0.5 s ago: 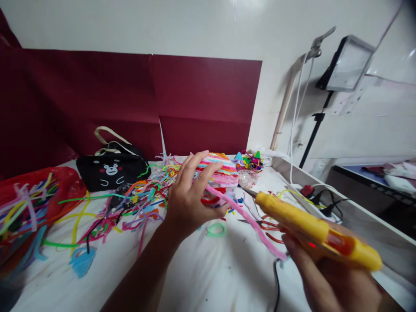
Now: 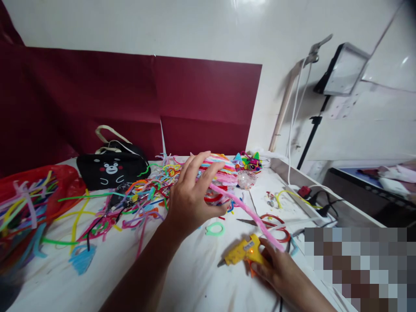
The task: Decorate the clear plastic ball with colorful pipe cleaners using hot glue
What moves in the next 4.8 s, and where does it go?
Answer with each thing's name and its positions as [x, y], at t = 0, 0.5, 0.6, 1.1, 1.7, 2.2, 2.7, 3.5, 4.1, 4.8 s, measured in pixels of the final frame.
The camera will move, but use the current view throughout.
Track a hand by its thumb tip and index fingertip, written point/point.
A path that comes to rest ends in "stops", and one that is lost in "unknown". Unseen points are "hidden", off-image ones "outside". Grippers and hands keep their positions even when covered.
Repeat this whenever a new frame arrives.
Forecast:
clear plastic ball wrapped in pipe cleaners: [219, 177] [218, 181] [219, 180] [226, 185] [227, 185] [227, 190] [226, 197] [203, 226] [199, 231] [197, 232]
yellow hot glue gun: [247, 252] [245, 262] stops
pink pipe cleaner: [247, 211] [241, 203] [239, 200] [237, 191] [241, 189] [242, 189] [236, 198] [213, 225] [212, 229] [218, 231]
left hand: [224, 196]/[223, 165] [225, 196]/[229, 172] [225, 197]/[231, 172] [228, 199]/[232, 171] [232, 204]/[231, 171] [235, 205]/[228, 168] [228, 200]/[216, 181] [207, 229]/[194, 203] [206, 231]/[198, 212] [201, 227]/[195, 211]
right hand: [252, 260]/[251, 245] [252, 209]/[241, 216] [237, 211]/[237, 215] [242, 192]/[243, 202] [246, 191]/[248, 197] [247, 194]/[251, 196] [238, 202]/[244, 197] [207, 232]/[217, 223] [214, 230]/[218, 229] [258, 271]/[258, 265]

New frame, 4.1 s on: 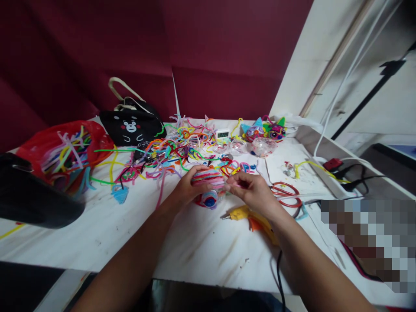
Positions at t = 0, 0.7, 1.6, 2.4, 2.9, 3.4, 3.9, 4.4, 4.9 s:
yellow hot glue gun: [246, 215] [250, 213] [252, 204] [267, 176] [236, 192] [234, 193] [237, 194] stops
pink pipe cleaner: [221, 185] [226, 187] [224, 187] [222, 192] [224, 196] stops
left hand: [215, 186]/[208, 170] [210, 182]/[206, 169] [204, 180]/[202, 168] [202, 184]/[203, 170] stops
right hand: [223, 186]/[227, 186] [260, 222]/[261, 218] [262, 208]/[267, 206] [263, 194]/[270, 179] [242, 205]/[242, 199] [240, 207]/[240, 198] [243, 212]/[242, 198] stops

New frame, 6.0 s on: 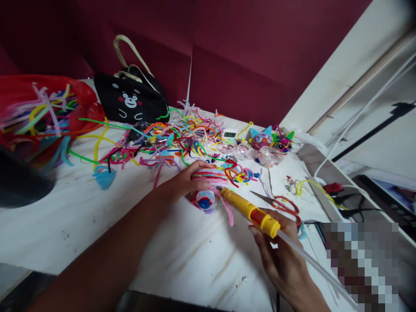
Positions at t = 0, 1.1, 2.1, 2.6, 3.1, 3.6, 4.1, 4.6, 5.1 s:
yellow hot glue gun: [251, 212] [256, 217] [253, 218] [246, 218] [246, 218] [256, 219] [250, 220] [254, 219] [258, 219]
right hand: [254, 231]/[257, 215] [260, 234]/[264, 218] [257, 236]/[262, 220] [251, 234]/[255, 218] [249, 235]/[251, 219] [257, 237]/[262, 220] [254, 237]/[259, 221] [256, 237]/[260, 221] [259, 238]/[263, 222]

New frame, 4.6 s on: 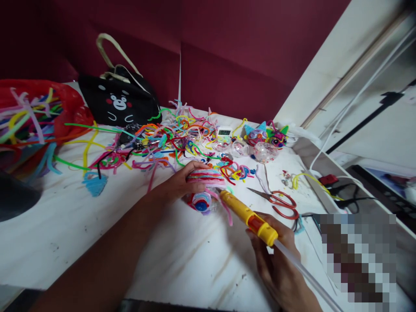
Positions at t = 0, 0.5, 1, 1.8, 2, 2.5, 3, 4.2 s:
yellow hot glue gun: [249, 218] [253, 217] [261, 212] [243, 228] stops
pink pipe cleaner: [226, 207] [227, 205] [226, 205] [226, 202] [226, 198] [226, 185] [223, 186] [222, 185]
right hand: [253, 235]/[256, 218] [256, 235]/[259, 219] [261, 229]/[262, 218] [242, 215]/[237, 211] [222, 203]/[223, 212] [230, 189]/[231, 196] [224, 187]/[230, 195] [223, 187]/[234, 194]

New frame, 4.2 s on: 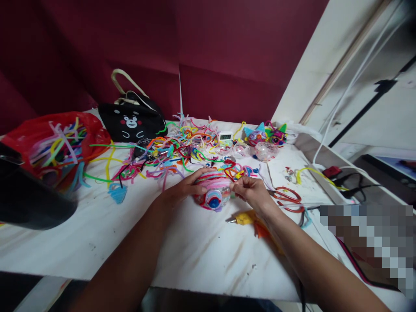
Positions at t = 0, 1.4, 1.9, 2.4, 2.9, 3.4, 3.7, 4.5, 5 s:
clear plastic ball wrapped in pipe cleaners: [213, 188] [213, 189] [212, 191] [212, 192] [212, 191] [210, 188] [208, 186] [218, 189] [220, 193]
yellow hot glue gun: [250, 220] [250, 220] [250, 220] [250, 220] [250, 220] [256, 218] [256, 218] [289, 188] [280, 200]
pink pipe cleaner: [226, 184] [221, 185] [220, 189] [221, 187] [220, 185] [214, 182] [213, 175] [223, 182] [224, 190]
left hand: [209, 191]/[214, 172] [215, 186]/[213, 171] [217, 189]/[215, 173] [217, 190]/[213, 175] [215, 189]/[214, 170] [213, 183]/[212, 168] [206, 176]/[207, 163] [215, 185]/[215, 167] [222, 195]/[220, 172]
right hand: [226, 185]/[237, 191] [219, 189]/[230, 178] [222, 194]/[229, 185] [226, 188]/[226, 194] [224, 186]/[227, 189] [264, 229]/[267, 224] [268, 234]/[270, 231] [290, 207]/[295, 196] [268, 211]/[275, 202]

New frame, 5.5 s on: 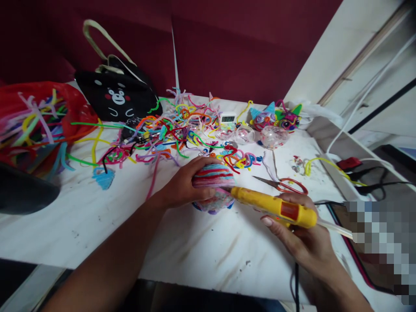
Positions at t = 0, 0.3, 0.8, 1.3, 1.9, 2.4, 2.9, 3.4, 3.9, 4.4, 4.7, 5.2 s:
right hand: [268, 219]/[269, 212] [266, 220]/[269, 210] [266, 219]/[268, 207] [269, 218]/[271, 209] [271, 218]/[275, 207] [264, 220]/[266, 208] [266, 218]/[274, 204] [270, 216]/[276, 204] [264, 220]/[269, 206] [270, 216]/[277, 202] [272, 216]/[279, 203] [266, 219]/[273, 205]

